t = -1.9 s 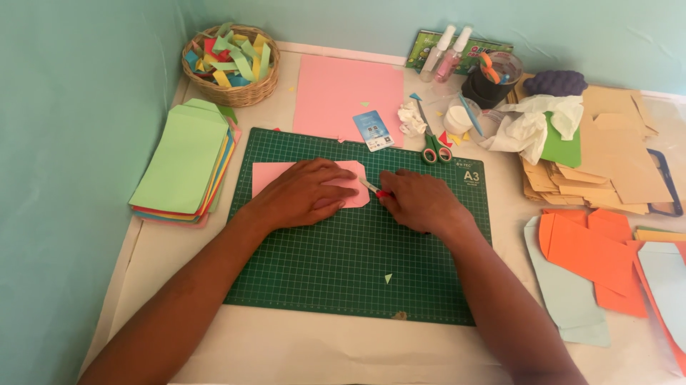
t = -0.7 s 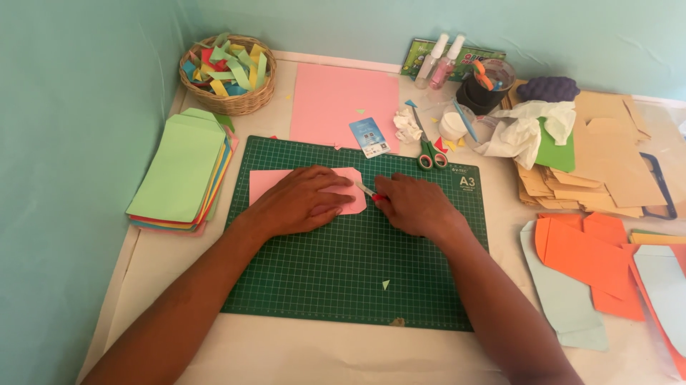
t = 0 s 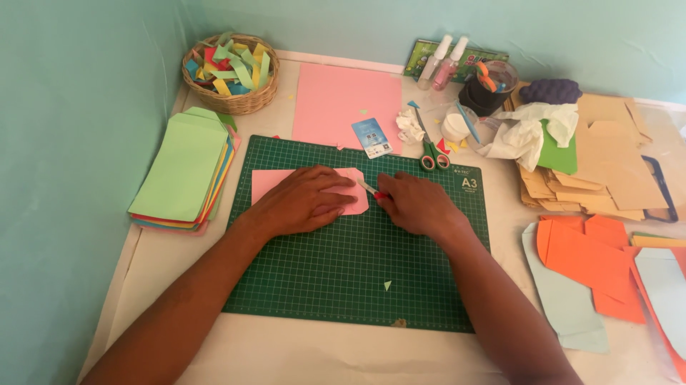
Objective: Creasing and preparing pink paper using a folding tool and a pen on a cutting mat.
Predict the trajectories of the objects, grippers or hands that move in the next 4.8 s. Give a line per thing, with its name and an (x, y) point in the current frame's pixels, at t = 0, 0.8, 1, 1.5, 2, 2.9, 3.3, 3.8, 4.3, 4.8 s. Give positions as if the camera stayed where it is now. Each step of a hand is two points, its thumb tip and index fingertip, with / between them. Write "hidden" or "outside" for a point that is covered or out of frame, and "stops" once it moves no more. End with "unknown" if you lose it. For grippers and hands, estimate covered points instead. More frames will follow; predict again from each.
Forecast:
red-handled craft knife: (379, 197) (385, 195) (386, 197) (389, 193) (392, 192) (401, 181) (448, 209) (389, 165) stops
left hand: (339, 213)/(351, 205) (340, 213)/(350, 205) (339, 213)/(351, 205) (340, 213)/(350, 205) (340, 211)/(350, 204) (340, 212)/(352, 205) (337, 211)/(350, 201) (336, 208)/(345, 196) (267, 106)/(251, 68) (256, 110)/(253, 89)
right hand: (382, 202)/(390, 202) (383, 201)/(386, 195) (386, 204)/(387, 197) (384, 196)/(385, 192) (386, 198)/(387, 194) (379, 184)/(384, 179) (425, 190)/(431, 187) (373, 179)/(379, 182) (373, 177)/(381, 180) (378, 170)/(383, 174)

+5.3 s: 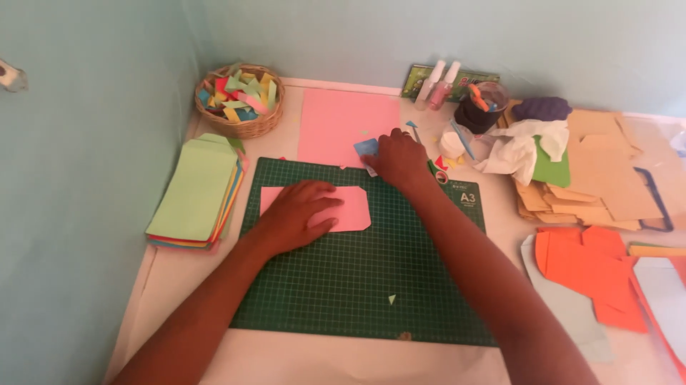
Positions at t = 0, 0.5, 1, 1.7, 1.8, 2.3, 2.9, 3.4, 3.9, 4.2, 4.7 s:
blue plastic card: (369, 153) (366, 151) (371, 204) (369, 199) (368, 203) (372, 220) (373, 199) (373, 181) (368, 202) (372, 217) (373, 218)
right hand: (362, 160)/(387, 150) (366, 156)/(368, 148) (364, 218)/(366, 197) (360, 209)/(370, 190) (359, 215)/(369, 196) (365, 234)/(366, 215) (365, 211)/(371, 192) (363, 186)/(378, 176) (361, 211)/(368, 194) (361, 230)/(367, 211) (363, 231)/(354, 209)

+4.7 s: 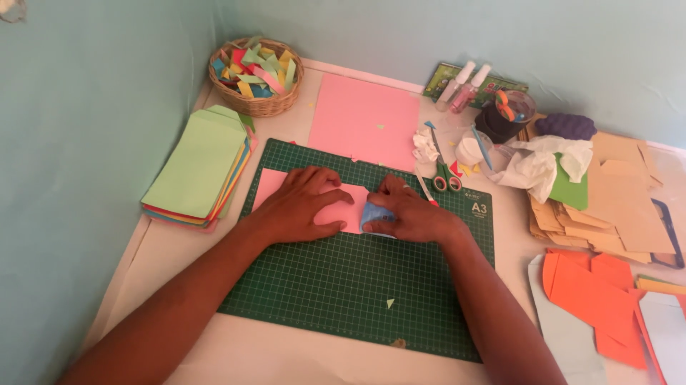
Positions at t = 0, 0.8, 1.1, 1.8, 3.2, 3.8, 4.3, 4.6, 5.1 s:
blue plastic card: (377, 217) (376, 178) (387, 207) (380, 219) (379, 190) (378, 189) (394, 201) (382, 217) (380, 207)
right hand: (366, 229)/(360, 205) (369, 184)/(381, 174) (376, 209)/(386, 197) (365, 232)/(370, 213) (367, 191)/(385, 185) (368, 187)/(381, 176) (383, 201)/(393, 194) (368, 219)/(380, 206) (367, 208)/(376, 197)

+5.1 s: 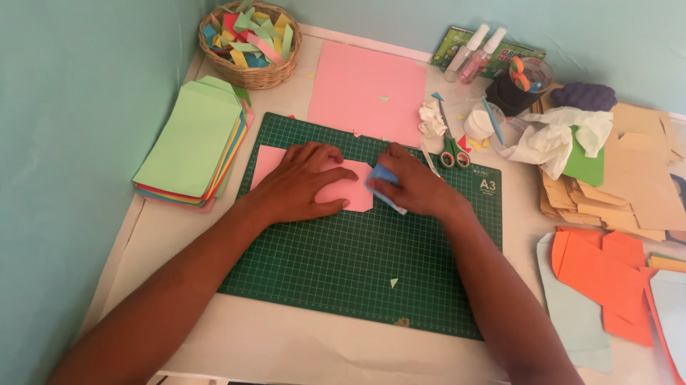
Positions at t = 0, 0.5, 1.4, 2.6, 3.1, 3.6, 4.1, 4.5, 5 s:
blue plastic card: (384, 184) (389, 178) (386, 202) (381, 171) (385, 193) (385, 156) (387, 192) (385, 178) (391, 159)
right hand: (371, 185)/(380, 174) (378, 174)/(392, 171) (368, 208)/(371, 196) (370, 168)/(378, 159) (369, 191)/(381, 183) (375, 146)/(393, 148) (375, 192)/(381, 195) (375, 178)/(380, 173) (383, 155)/(390, 160)

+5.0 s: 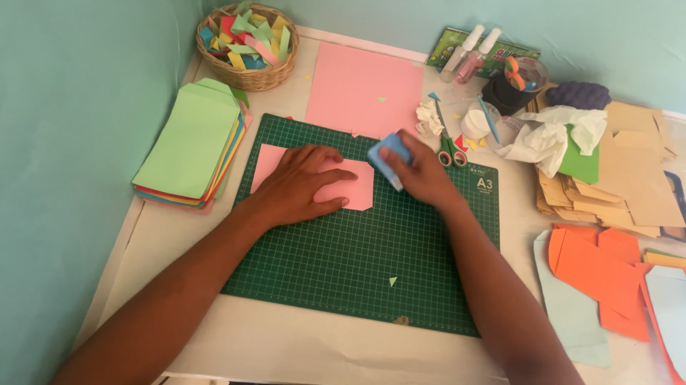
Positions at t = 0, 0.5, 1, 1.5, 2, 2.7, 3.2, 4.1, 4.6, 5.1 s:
blue plastic card: (389, 158) (385, 201) (402, 141) (389, 137) stops
light blue pen-like applicator: (490, 121) (490, 121) (490, 121) (490, 121) (490, 121) (490, 121) (506, 113) (524, 106) (516, 119) (510, 122)
right hand: (381, 154)/(388, 159) (372, 205)/(364, 193) (404, 142)/(419, 113) (395, 150)/(408, 117) (415, 132)/(412, 127) (507, 121)/(509, 115) (504, 115)/(514, 98) (531, 103)/(527, 99) (507, 115)/(508, 110) (505, 115)/(502, 121)

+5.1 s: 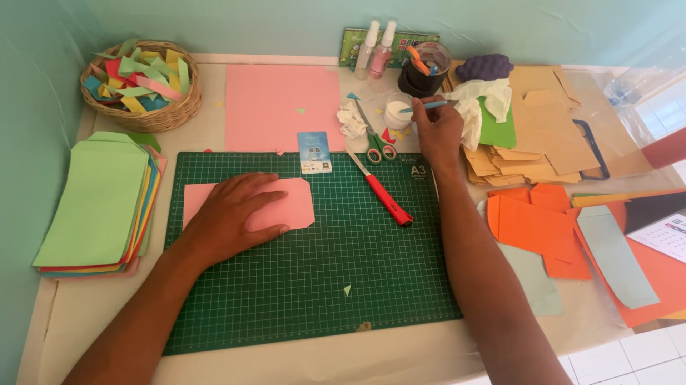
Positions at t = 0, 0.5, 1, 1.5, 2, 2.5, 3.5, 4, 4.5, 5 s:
light blue pen-like applicator: (423, 106) (424, 106) (431, 99) (319, 169) (333, 175) stops
right hand: (418, 100)/(418, 106) (418, 100)/(417, 107) (426, 90)/(420, 99) (308, 175)/(303, 166) (319, 179)/(315, 174) (313, 181)/(310, 176) (313, 187)/(310, 184) stops

